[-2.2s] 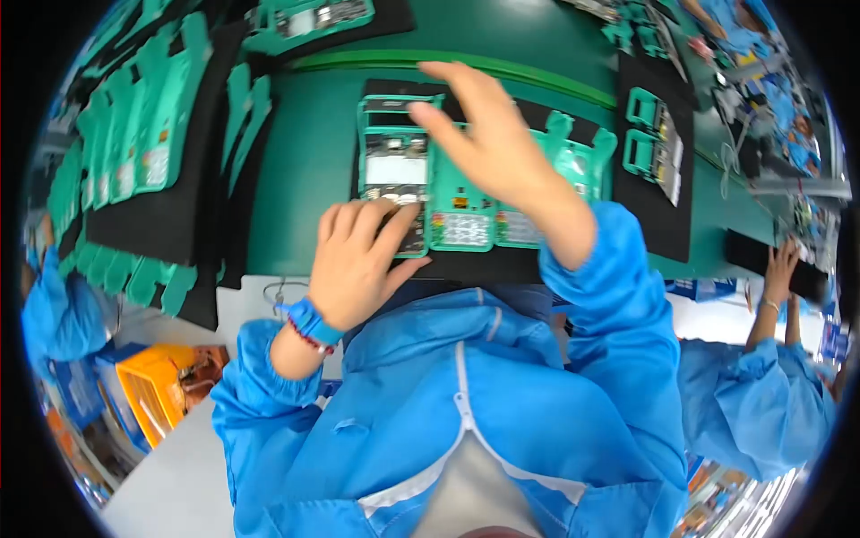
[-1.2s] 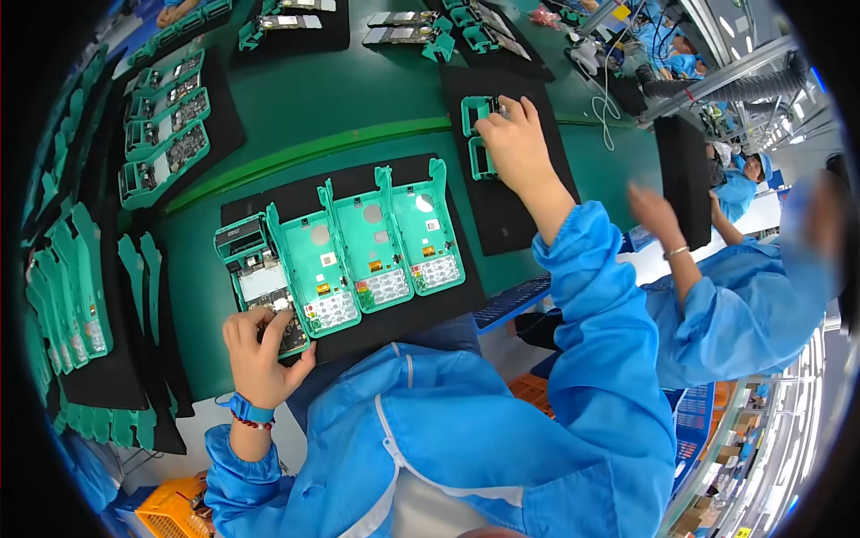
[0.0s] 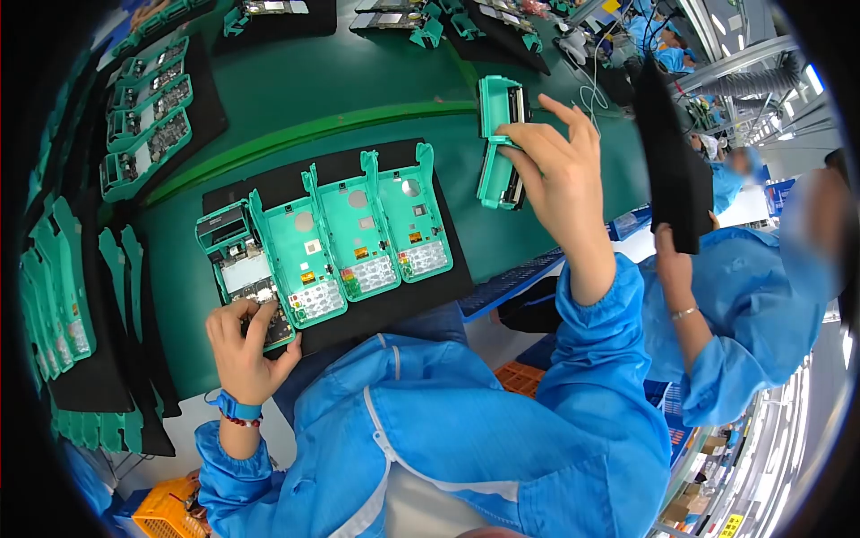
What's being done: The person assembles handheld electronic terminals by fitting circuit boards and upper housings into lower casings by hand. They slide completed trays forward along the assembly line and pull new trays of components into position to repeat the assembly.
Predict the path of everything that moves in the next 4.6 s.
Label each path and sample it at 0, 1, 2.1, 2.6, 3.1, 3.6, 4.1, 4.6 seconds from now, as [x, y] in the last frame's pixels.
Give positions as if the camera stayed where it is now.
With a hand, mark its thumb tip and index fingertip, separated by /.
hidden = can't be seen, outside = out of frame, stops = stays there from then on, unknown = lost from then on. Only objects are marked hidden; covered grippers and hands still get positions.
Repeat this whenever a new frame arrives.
green handheld terminal with circuit board: [246, 273] [240, 270] [308, 375] [309, 370] [305, 371] [308, 388] [318, 390] [320, 390]
circuit board with green upper housing: [503, 108] [478, 145] stops
left hand: [288, 336]/[268, 303] [296, 347]/[250, 300] [275, 357]/[253, 326] [294, 405]/[233, 368] [302, 416]/[253, 377] [307, 403]/[241, 369] [278, 361]/[254, 323] [282, 360]/[261, 329]
right hand: [514, 151]/[507, 132] [248, 260]/[246, 182] [319, 408]/[321, 392] [311, 391]/[298, 360] [305, 405]/[282, 363] [323, 416]/[315, 417] [332, 420]/[329, 434] [332, 419]/[332, 434]

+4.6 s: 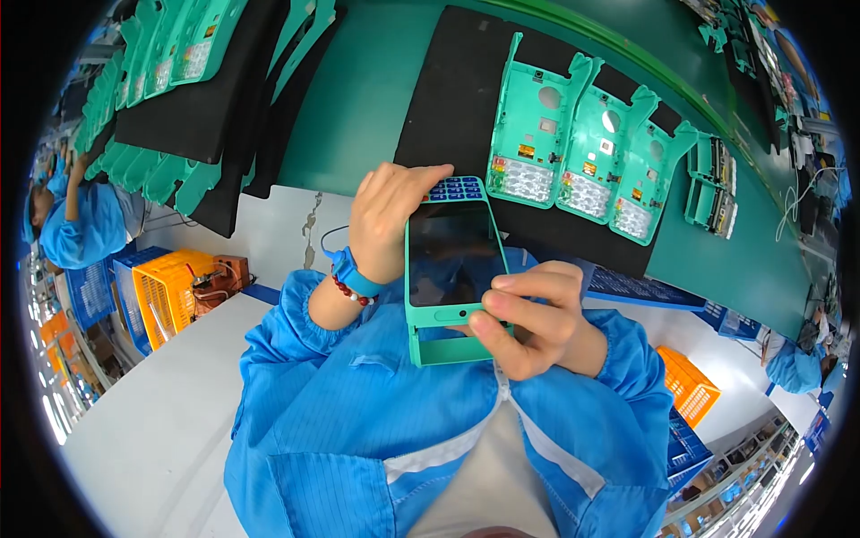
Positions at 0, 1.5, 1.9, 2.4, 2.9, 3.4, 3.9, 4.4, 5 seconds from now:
green handheld terminal with circuit board: [453, 266] [443, 84] stops
circuit board with green upper housing: [711, 207] [489, 214] [511, 221] [514, 225] [507, 225] [531, 226] [534, 237] [609, 215] [548, 143]
green lower casing with keypad: [532, 132] [532, 132] [532, 132] [532, 132] [532, 132] [532, 132] [532, 132] [532, 132] [518, 152]
left hand: [442, 212]/[446, 166] [498, 190]/[523, 159] [528, 257]/[520, 163] [533, 260]/[530, 167] [492, 265]/[504, 157] [493, 250]/[496, 233] [507, 246]/[513, 232] [517, 211]/[535, 176] [489, 230]/[493, 223]
right hand: [467, 310]/[468, 330] [550, 266]/[547, 236] [535, 239]/[546, 202] [541, 217]/[550, 198] [522, 239]/[538, 169] [530, 255]/[542, 205] [535, 282]/[552, 217] [637, 256]/[678, 196] [566, 140]/[592, 94]

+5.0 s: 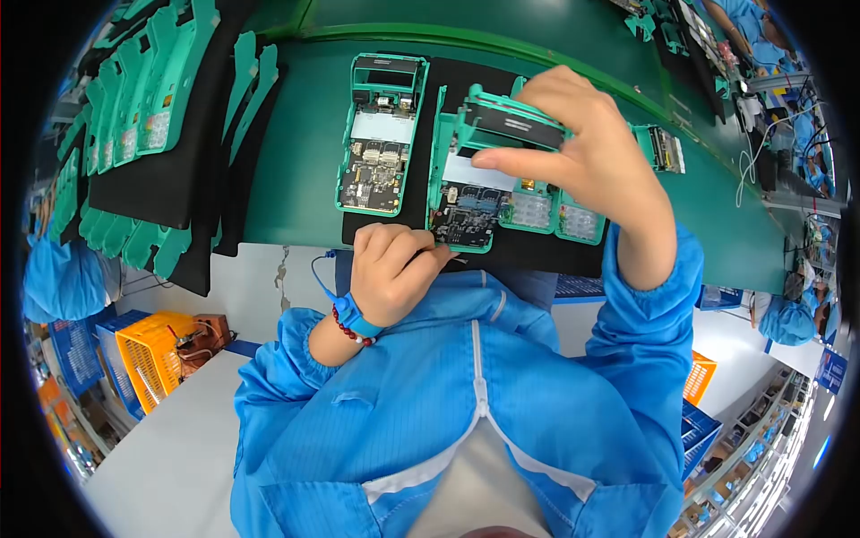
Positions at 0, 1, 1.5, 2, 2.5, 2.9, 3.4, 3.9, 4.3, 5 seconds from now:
circuit board with green upper housing: [481, 168] [469, 161] [442, 182] [453, 224] [447, 159] [455, 147] stops
circuit board with green upper housing: [661, 149] [661, 149] [661, 149] [661, 149] [661, 149] [661, 149] [533, 227] [510, 233] [510, 241] [504, 244]
green lower casing with keypad: [454, 182] [463, 176] [423, 187] [425, 232] [452, 179] [455, 159] stops
left hand: [440, 259]/[441, 252] [452, 262]/[470, 222] [357, 258]/[356, 232] [337, 254]/[366, 222] [416, 260]/[414, 234] [440, 234]/[458, 225] [493, 192]/[546, 210] [539, 267]/[536, 188] [529, 273]/[530, 194] [529, 293]/[496, 173]
right hand: [488, 165]/[509, 116] [475, 120]/[487, 80] [515, 233]/[565, 143] [463, 282]/[520, 201] [576, 204]/[587, 168] [682, 182]/[661, 181] [576, 244]/[585, 226] [540, 261]/[556, 210] [535, 264]/[541, 236] [535, 284]/[552, 267]

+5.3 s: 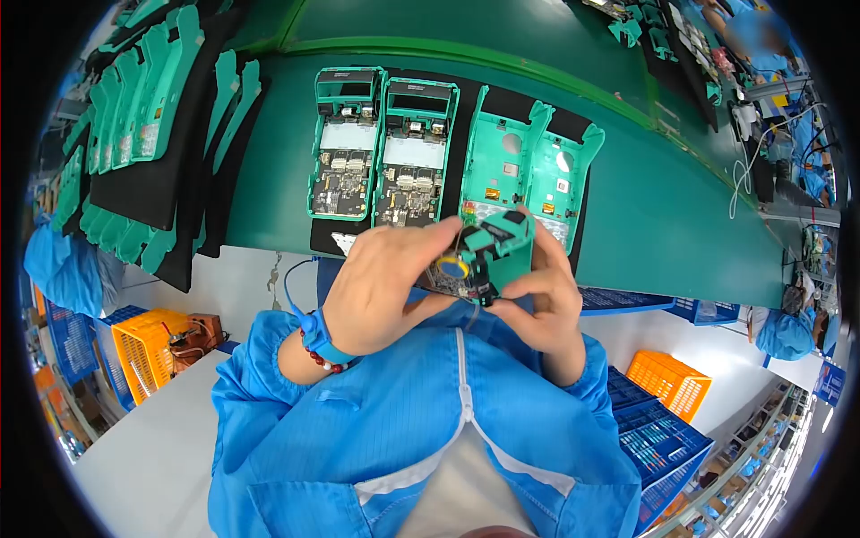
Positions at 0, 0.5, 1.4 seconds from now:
circuit board with green upper housing: [473, 261] [468, 286] [511, 184]
left hand: [445, 294]/[454, 222] [434, 315]/[445, 251] [455, 258]/[465, 254]
right hand: [482, 309]/[502, 288] [476, 328]/[502, 291] [530, 181]/[555, 135]

